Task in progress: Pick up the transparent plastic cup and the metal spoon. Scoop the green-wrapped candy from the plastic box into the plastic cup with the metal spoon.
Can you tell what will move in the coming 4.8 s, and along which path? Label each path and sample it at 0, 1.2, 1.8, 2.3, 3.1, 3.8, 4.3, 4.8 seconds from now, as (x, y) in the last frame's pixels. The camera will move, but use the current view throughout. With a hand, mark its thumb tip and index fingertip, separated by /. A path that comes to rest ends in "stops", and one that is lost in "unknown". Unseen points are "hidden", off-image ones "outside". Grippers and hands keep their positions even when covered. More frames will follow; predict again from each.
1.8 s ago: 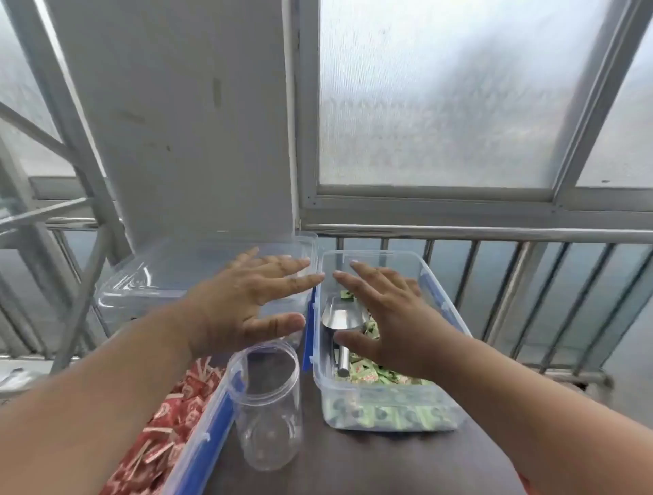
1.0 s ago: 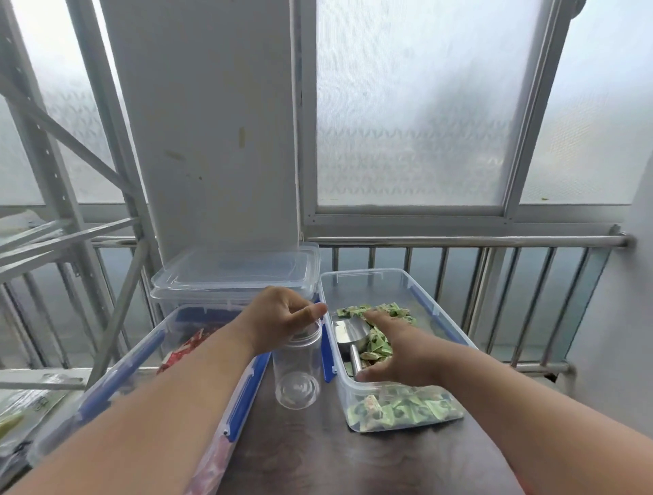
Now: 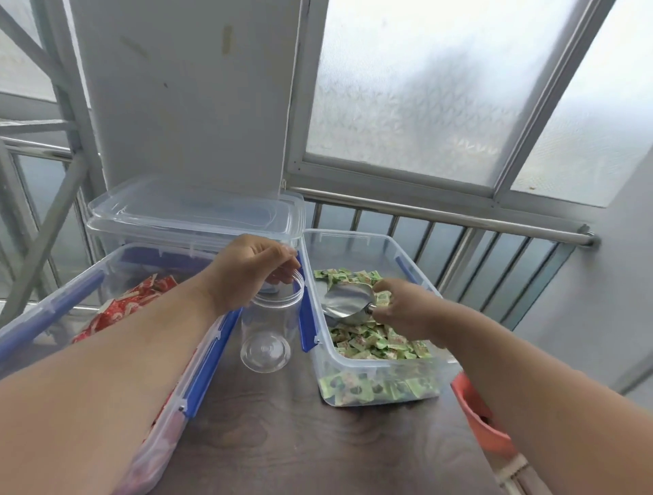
transparent plastic cup: (268, 322) (283, 326) (281, 321) (281, 323) (278, 323) (277, 327) (267, 329) (277, 325)
metal scoop: (350, 301) (372, 308) (345, 287) (346, 288) (360, 257) (336, 264) (324, 263) (367, 248)
scoopful of green-wrapped candies: hidden hidden (338, 272) (340, 274) (342, 256) (319, 279) (262, 349) (263, 351)
left hand: (292, 248)/(300, 270) (309, 325)/(320, 266) (307, 325)/(310, 273) (307, 323)/(308, 277) (313, 318)/(308, 275) (314, 319)/(308, 276) (308, 318)/(304, 274) (312, 314)/(307, 272)
right hand: (372, 309)/(373, 291) (389, 312)/(406, 323) (354, 302)/(364, 285) (357, 293)/(363, 299) (386, 253)/(386, 275) (347, 233)/(388, 247) (308, 226)/(352, 240) (391, 223)/(411, 251)

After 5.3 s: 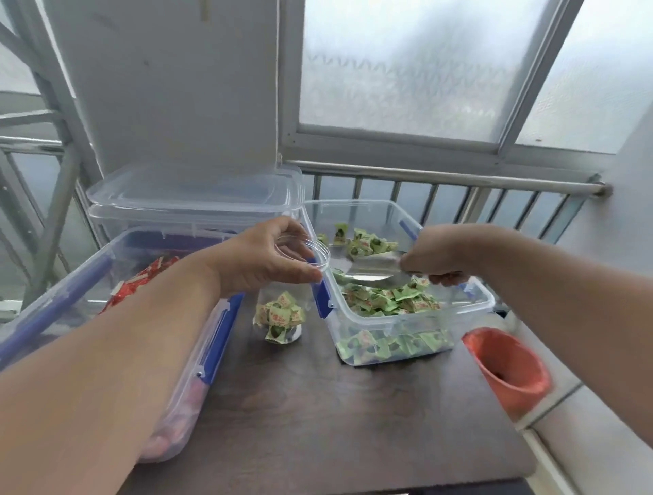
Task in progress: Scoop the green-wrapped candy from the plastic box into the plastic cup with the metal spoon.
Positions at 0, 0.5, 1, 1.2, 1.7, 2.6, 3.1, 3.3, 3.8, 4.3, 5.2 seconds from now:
metal scoop: (375, 269) (362, 271) (337, 257) (338, 255) (348, 238) (325, 213) (330, 202) (347, 216) (384, 270) (358, 249) (344, 252)
left hand: (318, 277)/(312, 240) (320, 277)/(310, 238) (320, 277)/(310, 239) (323, 276)/(309, 239) (322, 274)/(308, 237) (324, 264)/(299, 218) (321, 266)/(297, 220) (322, 265)/(298, 216) (324, 269)/(305, 229) stops
right hand: (408, 267)/(423, 275) (374, 262)/(404, 271) (352, 271)/(351, 279) (352, 263)/(352, 271) (369, 249)/(373, 258) (372, 183)/(363, 194) (377, 175)/(372, 186) (387, 205)/(393, 219) (420, 270)/(420, 276) (377, 245)/(392, 259) (374, 274)/(373, 280)

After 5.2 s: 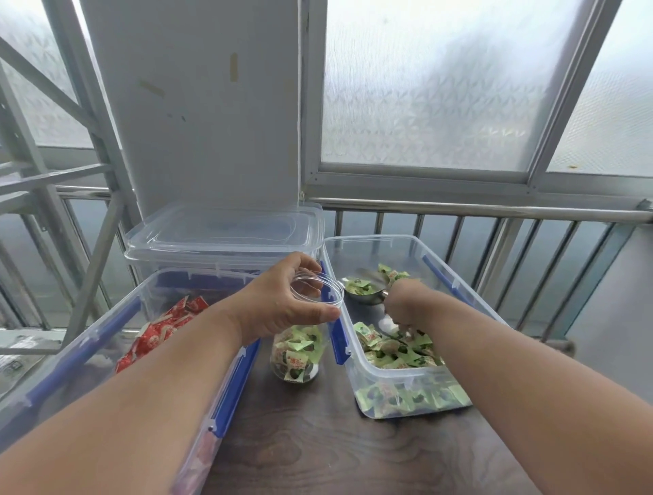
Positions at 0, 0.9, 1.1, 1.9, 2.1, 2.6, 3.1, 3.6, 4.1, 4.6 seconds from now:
metal scoop: (364, 292) (355, 240) (349, 243) (360, 245) (379, 272) (416, 278) (406, 301) (376, 309) (353, 285) (356, 285)
left hand: (338, 314)/(326, 273) (340, 301)/(297, 233) (339, 300)/(300, 234) (336, 306)/(311, 248) (336, 307)/(314, 253) (339, 306)/(320, 265) stops
right hand: (396, 316)/(395, 322) (405, 240)/(400, 250) (409, 219)/(398, 232) (419, 244)/(420, 262) (422, 272)/(432, 290) (458, 283)/(444, 282) (432, 278)/(448, 279) (399, 303)/(416, 314) (369, 292)/(374, 292) (371, 311)/(370, 315)

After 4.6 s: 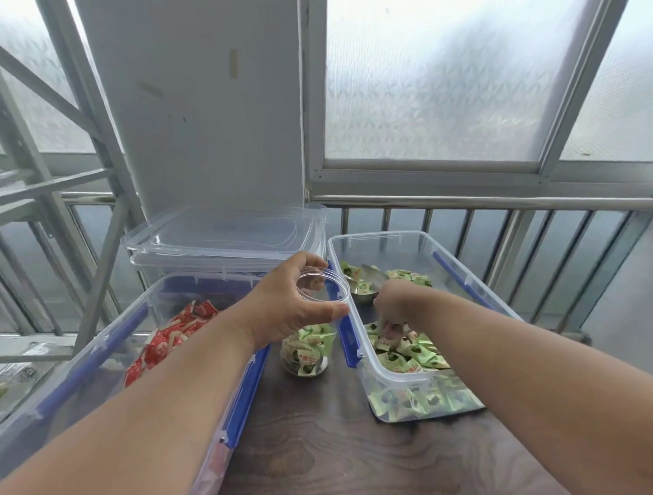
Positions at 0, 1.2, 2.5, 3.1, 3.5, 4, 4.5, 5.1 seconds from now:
transparent plastic cup: (312, 325) (306, 328) (309, 328) (307, 329) (307, 327) (303, 329) (299, 331) (299, 333)
metal scoop: (365, 284) (353, 241) (382, 281) (385, 266) (392, 250) (374, 237) (369, 266) (348, 245)
left hand: (350, 309)/(331, 266) (349, 309)/(319, 257) (349, 309)/(325, 260) (349, 308)/(324, 261) (351, 308)/(324, 257) (349, 307)/(307, 238) (346, 310)/(315, 267) (344, 309)/(316, 269)
right hand: (382, 310)/(381, 314) (429, 212)/(408, 222) (405, 309)/(408, 310) (404, 294)/(403, 294) (417, 285)/(412, 294) (416, 269)/(408, 277) (429, 247)/(411, 258) (432, 215)/(387, 206)

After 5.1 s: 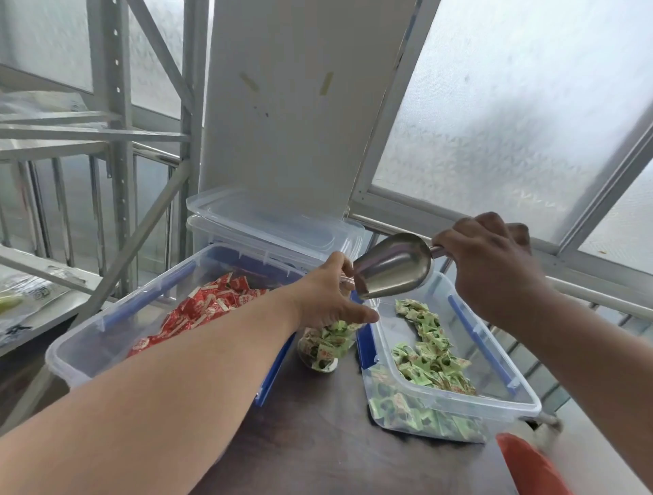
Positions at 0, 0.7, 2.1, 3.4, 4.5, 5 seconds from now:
metal scoop: (393, 266) (440, 332) (427, 288) (417, 276) (386, 307) (397, 288)
left hand: (377, 319)/(357, 279) (380, 321)/(366, 274) (384, 321)/(369, 274) (379, 321)/(359, 262) stops
right hand: (475, 263)/(437, 244) (482, 324)/(473, 324) (451, 314)/(449, 305) (474, 291)/(453, 277) (382, 327)/(395, 335) (417, 306)/(420, 324)

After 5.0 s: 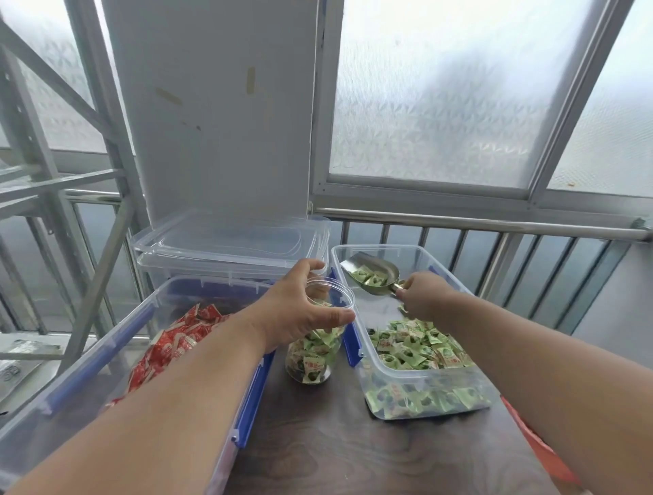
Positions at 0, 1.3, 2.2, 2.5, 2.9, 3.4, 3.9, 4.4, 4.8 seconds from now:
metal scoop: (373, 275) (372, 240) (416, 293) (411, 288) (402, 294) (377, 294) (377, 269) (365, 259) (359, 255)
left hand: (357, 316)/(329, 263) (356, 316)/(326, 260) (357, 314)/(331, 262) (356, 314)/(330, 262) (356, 317)/(333, 265) (357, 314)/(333, 265) (357, 316)/(330, 263) (358, 312)/(319, 250) (360, 314)/(324, 256)
right hand: (398, 289)/(405, 305) (428, 228)/(428, 233) (422, 284)/(443, 285) (439, 318)/(431, 319) (424, 304)/(422, 310) (395, 322)/(399, 332) (425, 284)/(413, 293) (430, 258)/(414, 256) (428, 239)/(412, 247)

